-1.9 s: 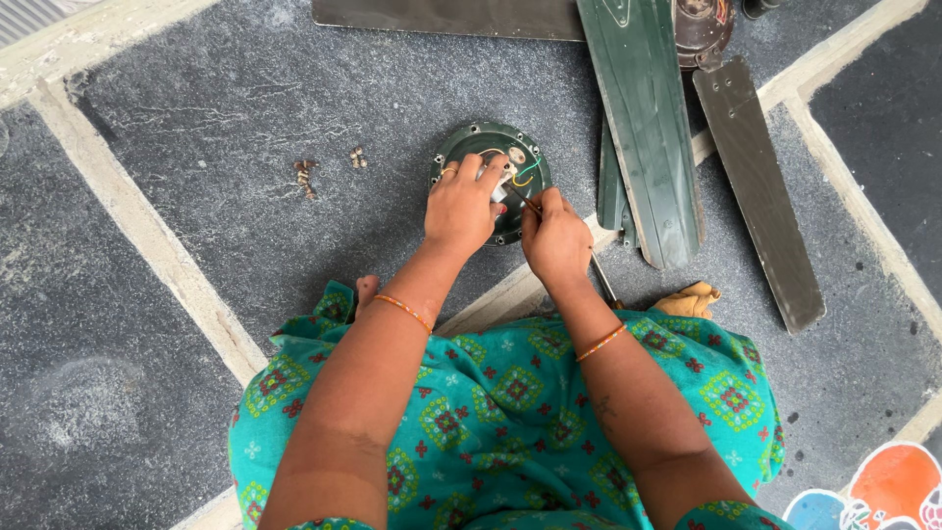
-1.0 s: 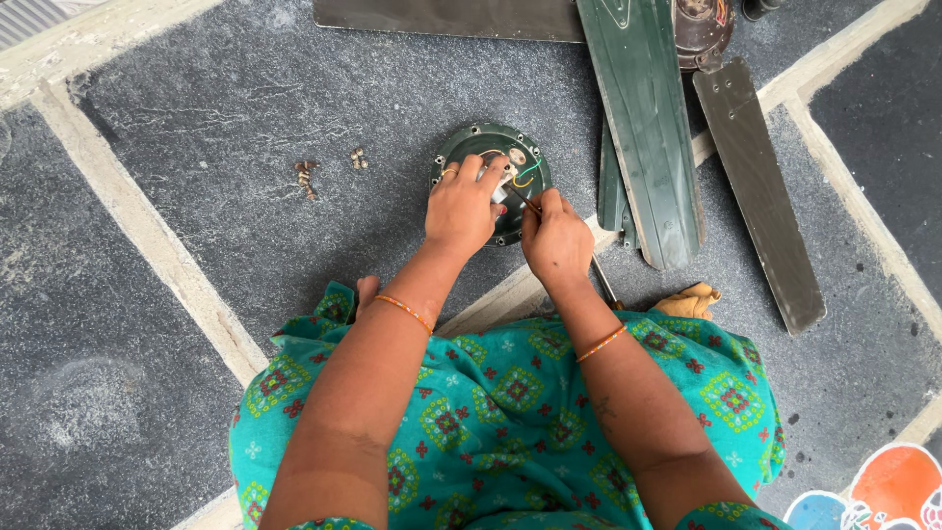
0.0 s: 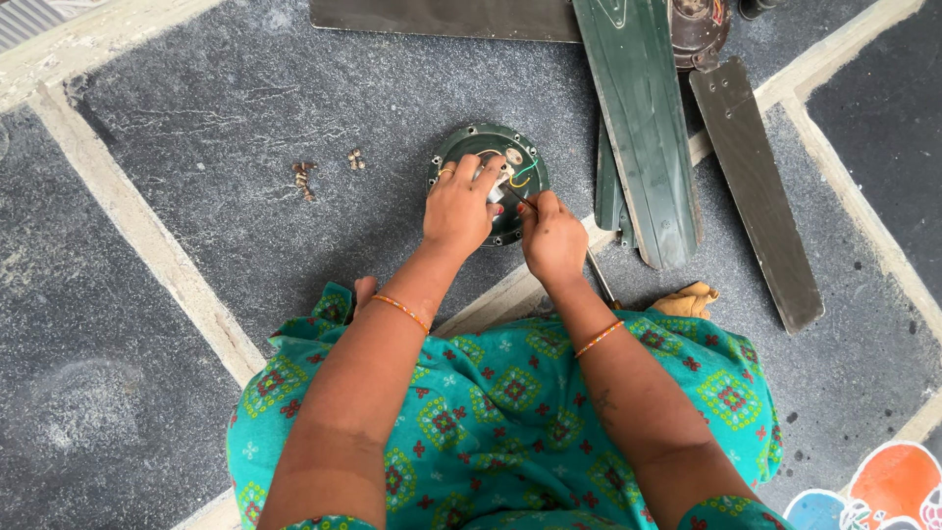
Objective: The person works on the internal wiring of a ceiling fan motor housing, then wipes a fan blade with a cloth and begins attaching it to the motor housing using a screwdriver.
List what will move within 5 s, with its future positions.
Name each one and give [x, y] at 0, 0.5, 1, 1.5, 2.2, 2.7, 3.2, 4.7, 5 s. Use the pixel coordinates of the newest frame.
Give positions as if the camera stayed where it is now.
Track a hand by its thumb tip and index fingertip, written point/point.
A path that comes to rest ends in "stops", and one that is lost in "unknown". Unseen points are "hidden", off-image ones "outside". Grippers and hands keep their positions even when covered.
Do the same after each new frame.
left hand: [496, 208]/[501, 159] [496, 209]/[502, 159] [503, 211]/[504, 158] [514, 211]/[501, 156] [481, 191]/[476, 151] [490, 195]/[482, 194] [508, 203]/[483, 200] [497, 204]/[488, 159] [497, 204]/[488, 159]
right hand: [523, 205]/[533, 207] [525, 201]/[528, 213] [529, 198]/[525, 218] [540, 189]/[536, 207] [553, 182]/[545, 199] [550, 185]/[544, 201] [538, 188]/[543, 201] [522, 210]/[529, 206] [529, 207]/[533, 201]

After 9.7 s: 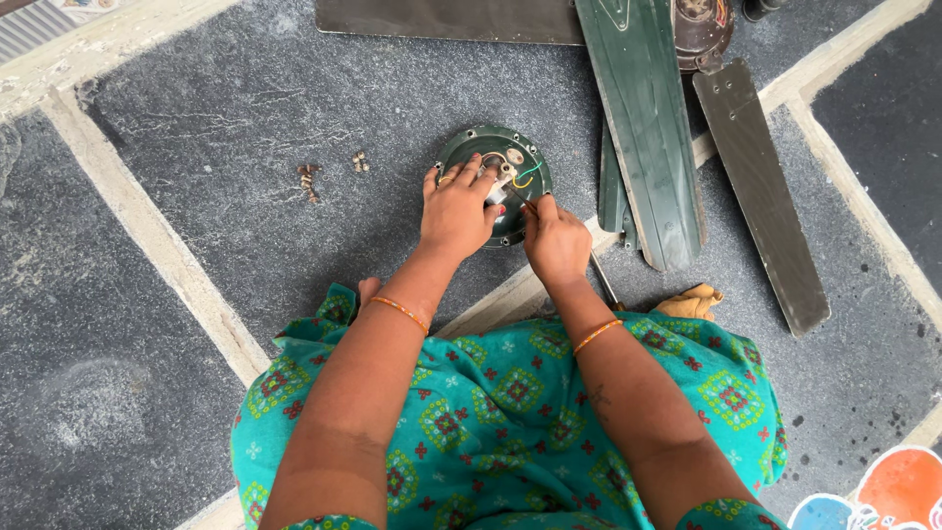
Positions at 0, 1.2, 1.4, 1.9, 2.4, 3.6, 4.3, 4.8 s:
small orange-handled screwdriver: [530, 206] [532, 207] [534, 208] [533, 207] [572, 235] [538, 247] stops
green fan blade with white motif: [642, 113] [642, 113] [642, 113] [642, 113] [642, 113] [670, 113] [664, 94] [667, 92]
left hand: [498, 209]/[493, 169] [497, 209]/[494, 170] [497, 209]/[494, 170] [496, 209]/[494, 168] [495, 211]/[499, 168] [479, 288]/[455, 210] [473, 261]/[457, 190] [470, 256]/[451, 182]
right hand: [526, 208]/[537, 212] [526, 202]/[527, 212] [524, 205]/[534, 203] [528, 197]/[534, 210] [557, 234]/[566, 237] [629, 243]/[706, 192] stops

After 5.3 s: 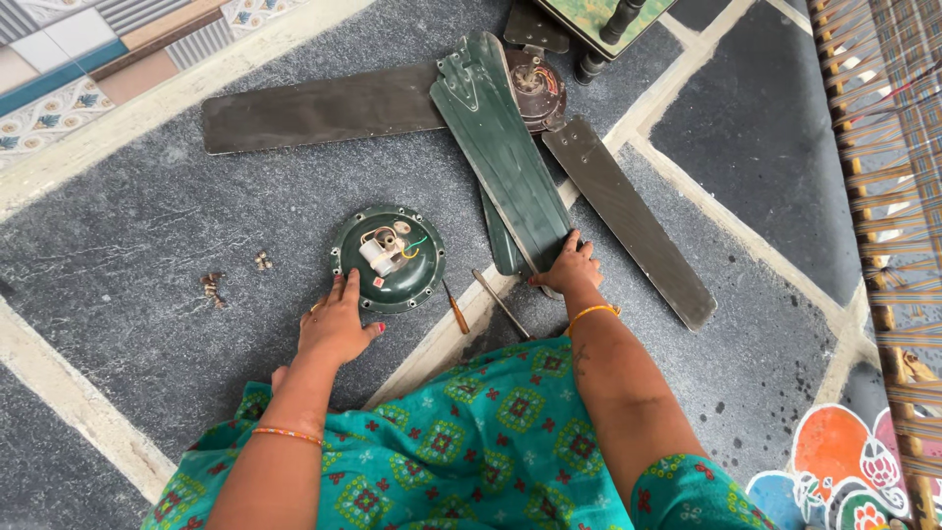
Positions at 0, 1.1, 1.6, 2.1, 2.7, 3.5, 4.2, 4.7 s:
green fan blade with white motif: [506, 159] [502, 162] [502, 165] [495, 183] [491, 183] [485, 183] [484, 187] [478, 182]
left hand: [380, 329]/[351, 269] [379, 328]/[349, 269] [377, 329]/[347, 269] [378, 332]/[345, 271] [374, 335]/[338, 275] [396, 322]/[377, 319] [359, 295]/[348, 304] [398, 316]/[397, 318]
right hand: [528, 287]/[580, 228] [528, 286]/[576, 224] [531, 287]/[581, 221] [533, 285]/[572, 244] [535, 283]/[568, 247] [509, 299]/[548, 230] stops

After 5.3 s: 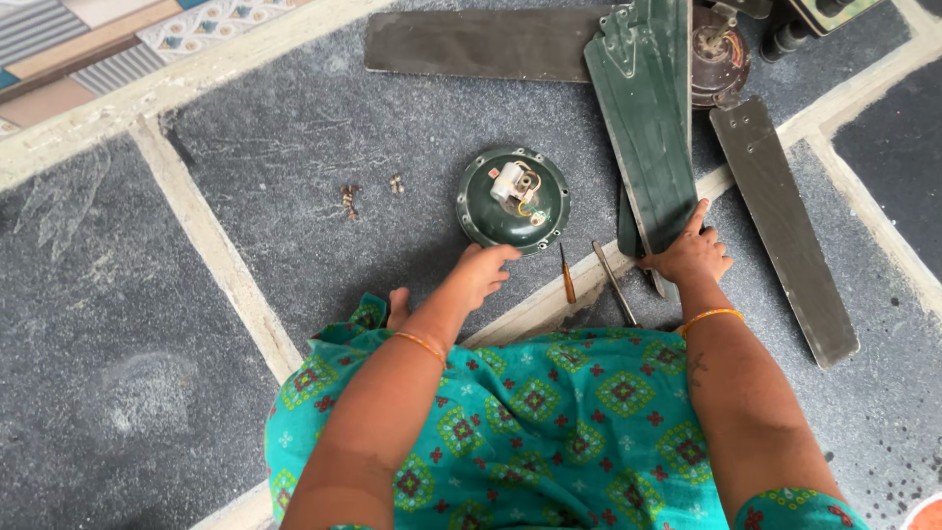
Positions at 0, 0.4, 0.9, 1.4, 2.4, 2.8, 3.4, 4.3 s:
round green fan motor housing: [512, 200] [507, 203] [508, 205] [495, 166] [494, 146] stops
green fan blade with white motif: [643, 132] [640, 131] [644, 137] [641, 133] [694, 192] [718, 219] [637, 272] [461, 191]
left hand: [516, 253]/[502, 245] [510, 255]/[502, 245] [530, 253]/[534, 253] [507, 212]/[512, 217] [503, 221]/[497, 215] [540, 266]/[527, 244] [485, 220]/[516, 208] [379, 182]/[348, 168]
right hand: [637, 269]/[710, 199] [641, 265]/[714, 194] [651, 260]/[727, 186] [647, 254]/[716, 176] [713, 319]/[796, 238] [777, 369]/[845, 307] [772, 359]/[768, 330] [581, 303]/[593, 294]

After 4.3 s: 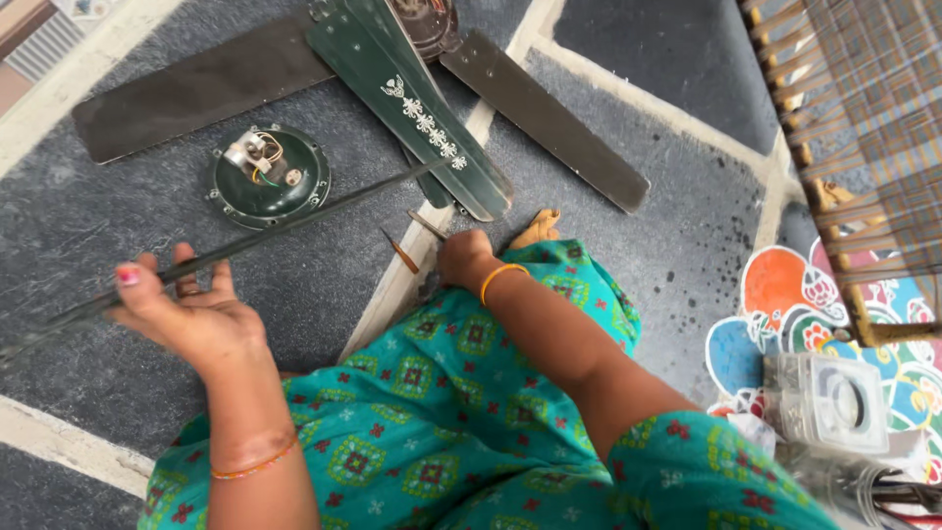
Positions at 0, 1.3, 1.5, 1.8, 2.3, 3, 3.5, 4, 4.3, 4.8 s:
green fan blade with white motif: [243, 244] [265, 259] [275, 258] [232, 272] [228, 274] [236, 267] [192, 269] [195, 237] [200, 244] [215, 234]
yellow-tan cloth: [537, 230] [556, 244] [544, 194] [408, 184] [256, 258] [346, 225] [373, 229] [114, 282] [269, 199] [387, 181]
left hand: [129, 278]/[112, 279] [342, 267]/[261, 228] [361, 290]/[295, 231] [296, 341]/[234, 246] [273, 330]/[254, 259] [228, 359]/[173, 259] outside/[64, 235] [40, 290]/[66, 231] [87, 275]/[80, 239] [82, 268]/[74, 232]
right hand: [443, 282]/[452, 268] [549, 230]/[555, 216] [545, 164]/[560, 159] [424, 162]/[441, 149] [267, 258]/[254, 213] [348, 238]/[347, 207] [366, 226]/[373, 203] [175, 305]/[127, 256] [292, 208]/[278, 178] [388, 191]/[391, 165]

